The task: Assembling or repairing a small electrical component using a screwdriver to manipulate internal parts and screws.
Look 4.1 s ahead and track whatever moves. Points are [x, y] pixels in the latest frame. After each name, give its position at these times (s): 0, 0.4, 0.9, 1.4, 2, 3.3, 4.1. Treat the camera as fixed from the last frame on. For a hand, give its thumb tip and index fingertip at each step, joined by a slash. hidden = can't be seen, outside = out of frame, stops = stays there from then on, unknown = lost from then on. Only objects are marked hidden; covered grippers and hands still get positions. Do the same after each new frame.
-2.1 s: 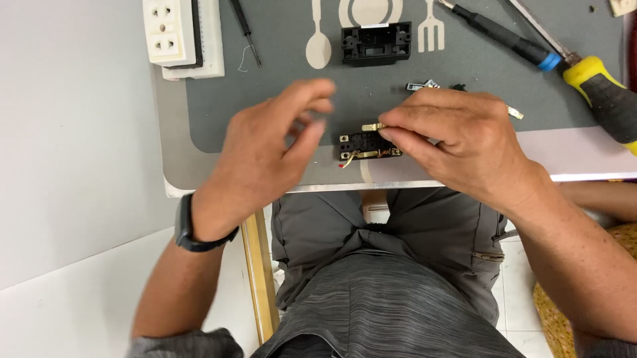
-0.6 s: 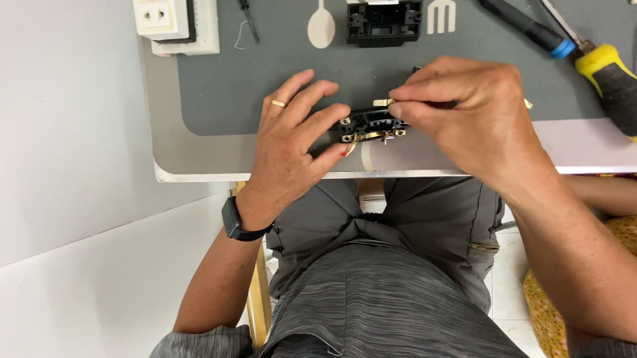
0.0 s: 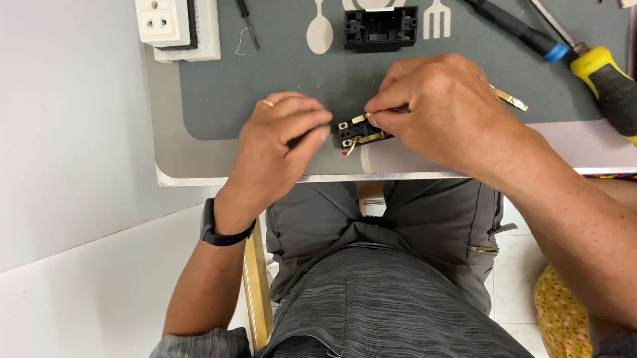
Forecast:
black switch base with brass terminals: [366, 130] [363, 130] [361, 140] [357, 145] [351, 142] [351, 136] [326, 132]
short brass contact: [361, 118] [358, 119] [350, 132] [346, 135] [340, 137] hidden hidden
small black screwdriver: [246, 16] [246, 16] [246, 16] [246, 16] [246, 16] [246, 16] outside
left hand: [325, 133]/[331, 121] [329, 143]/[341, 112] [331, 145]/[342, 129] [339, 165]/[332, 136] [338, 161]/[330, 137] [330, 163]/[338, 121] [260, 37]/[255, 13]
right hand: [385, 112]/[372, 111] [381, 114]/[370, 113] [371, 121]/[363, 123] [365, 129]/[367, 135] [358, 128]/[359, 138] [552, 119]/[567, 87] [409, 104]/[409, 68]

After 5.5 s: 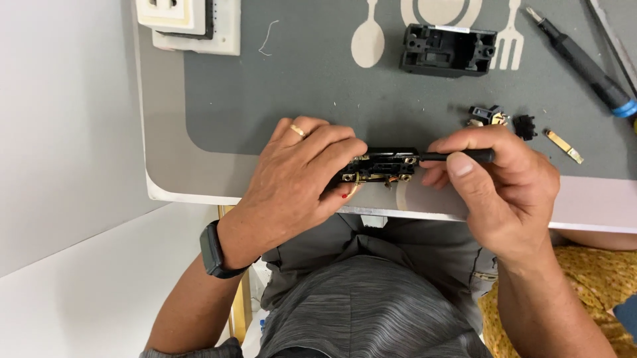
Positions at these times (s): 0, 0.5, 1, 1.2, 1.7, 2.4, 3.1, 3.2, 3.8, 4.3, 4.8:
small black screwdriver: [434, 156] [433, 166] [422, 175] [413, 178] [417, 182] stops
right hand: [453, 161]/[445, 148] [449, 172]/[444, 156] [436, 183]/[435, 169] [423, 188]/[422, 173] [425, 190]/[421, 177] [423, 188]/[427, 178] [415, 189]/[420, 176] [412, 187]/[415, 175] [414, 186]/[417, 173] [417, 187]/[424, 176] [412, 185]/[416, 176]

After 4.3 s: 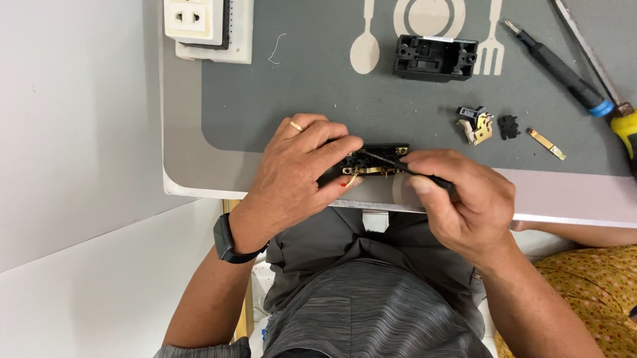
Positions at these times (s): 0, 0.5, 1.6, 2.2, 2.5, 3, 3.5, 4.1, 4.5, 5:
black switch base with brass terminals: [375, 160] [376, 161] [376, 164] [374, 167] [373, 169] [374, 171] [375, 169] [377, 172] [375, 166] [390, 152]
small black screwdriver: [407, 169] [407, 172] [407, 172] [403, 170] [403, 173] [404, 176] [414, 176] [413, 172] [425, 174] [521, 188]
left hand: [354, 179]/[360, 146] [355, 180]/[361, 147] [354, 179]/[362, 148] [344, 188]/[347, 151] [343, 190]/[348, 151] [345, 192]/[350, 153] [346, 191]/[352, 153] [347, 192]/[355, 153] [354, 188]/[352, 152] [352, 200]/[361, 162]
right hand: [411, 178]/[417, 167] [406, 177]/[410, 168] [412, 178]/[415, 171] [409, 177]/[412, 170] [411, 178]/[414, 172] [409, 179]/[413, 174] [423, 179]/[427, 173] [427, 174]/[426, 168] [446, 174]/[437, 171] [533, 220]/[547, 201]

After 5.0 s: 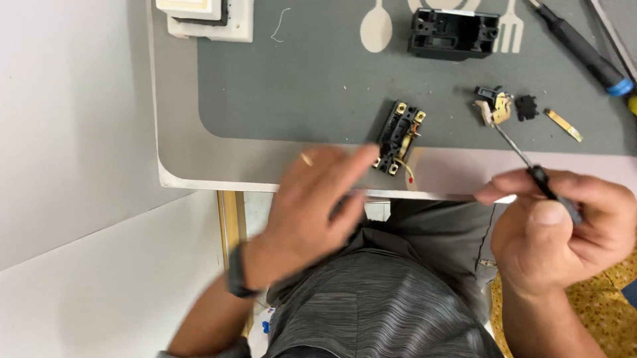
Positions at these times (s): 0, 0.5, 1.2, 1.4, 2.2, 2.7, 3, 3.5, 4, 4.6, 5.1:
black switch base with brass terminals: [399, 138] [402, 172] [392, 157] [390, 156] [387, 152] [390, 153] [392, 151] [388, 154] [379, 157] [381, 161] [381, 165]
small black screwdriver: [538, 175] [513, 228] [454, 194] [447, 193] [441, 188] [446, 190] [451, 186] [444, 195] [438, 200] [438, 202] [421, 195]
left hand: [358, 190]/[369, 148] [377, 148]/[442, 137] [352, 158]/[387, 138] [347, 156]/[386, 138] [346, 156]/[381, 136] [357, 172]/[382, 132] [375, 165]/[384, 156] [380, 166]/[385, 164] [374, 170]/[380, 165] [357, 190]/[358, 117] [361, 179]/[378, 128]
right hand: [553, 208]/[567, 189] [514, 241]/[526, 231] [454, 203]/[456, 192] [447, 202]/[449, 192] [440, 199]/[443, 188] [444, 203]/[450, 192] [456, 199]/[458, 189] [444, 210]/[451, 200] [442, 214]/[446, 203] [439, 213]/[447, 203] [432, 208]/[431, 202]

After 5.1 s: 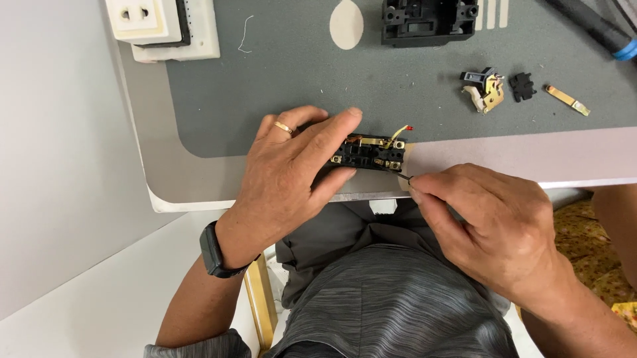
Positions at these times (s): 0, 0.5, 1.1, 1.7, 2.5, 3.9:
black switch base with brass terminals: [367, 152] [363, 155] [370, 158] [392, 162] [394, 161] [403, 155]
short brass contact: [381, 162] hidden hidden [402, 147] [403, 145] hidden
small black screwdriver: [412, 180] [551, 169] [510, 179] [448, 201] [437, 189] [633, 260]
long brass strip: [566, 99] [566, 99] [566, 99] [566, 99] [566, 99] outside
left hand: [350, 170]/[355, 114] [352, 172]/[351, 128] [361, 179]/[345, 133] [389, 194]/[382, 148] [394, 192]/[385, 142] [608, 127]/[602, 122]
right hand: [426, 192]/[421, 186] [558, 187]/[572, 173] [513, 191]/[526, 177] [446, 219]/[456, 212] [432, 204]/[440, 195] [600, 249]/[609, 227]

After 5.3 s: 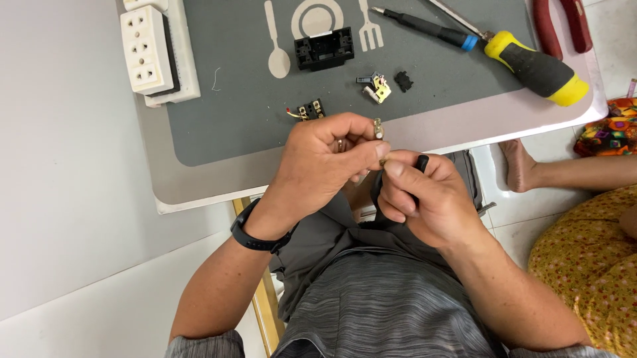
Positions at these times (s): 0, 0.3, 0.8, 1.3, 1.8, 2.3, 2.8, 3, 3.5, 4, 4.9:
black switch base with brass terminals: [314, 116] [314, 116] [314, 116] [314, 116] [314, 116] [314, 116] [314, 116] [314, 116] [314, 116] [314, 116] [317, 132]
small black screwdriver: [419, 171] [421, 171] [430, 172] [420, 175] [404, 185] [383, 197] [430, 58] [425, 55] [431, 67] [445, 75] [445, 75]
long brass strip: [380, 142] [377, 142] [374, 149] [362, 166] [351, 182] [338, 187] [288, 121] [301, 114] [320, 116] [324, 120] [325, 129]
left hand: [382, 152]/[378, 152] [374, 145]/[382, 116] [361, 134]/[372, 129] [345, 179]/[350, 178] [350, 192]/[347, 165] [338, 189]/[339, 189] [284, 125]/[280, 101] [296, 117]/[298, 86] [313, 106]/[321, 100] [315, 110]/[322, 106] [319, 119]/[324, 109]
right hand: [394, 166]/[372, 162] [394, 165]/[375, 170] [405, 177]/[379, 161] [380, 171]/[369, 156] [362, 183]/[360, 176] [350, 191]/[344, 179] [446, 73]/[427, 47] [441, 72]/[425, 49] [439, 75]/[427, 55] [371, 148]/[376, 136] [335, 152]/[331, 139]

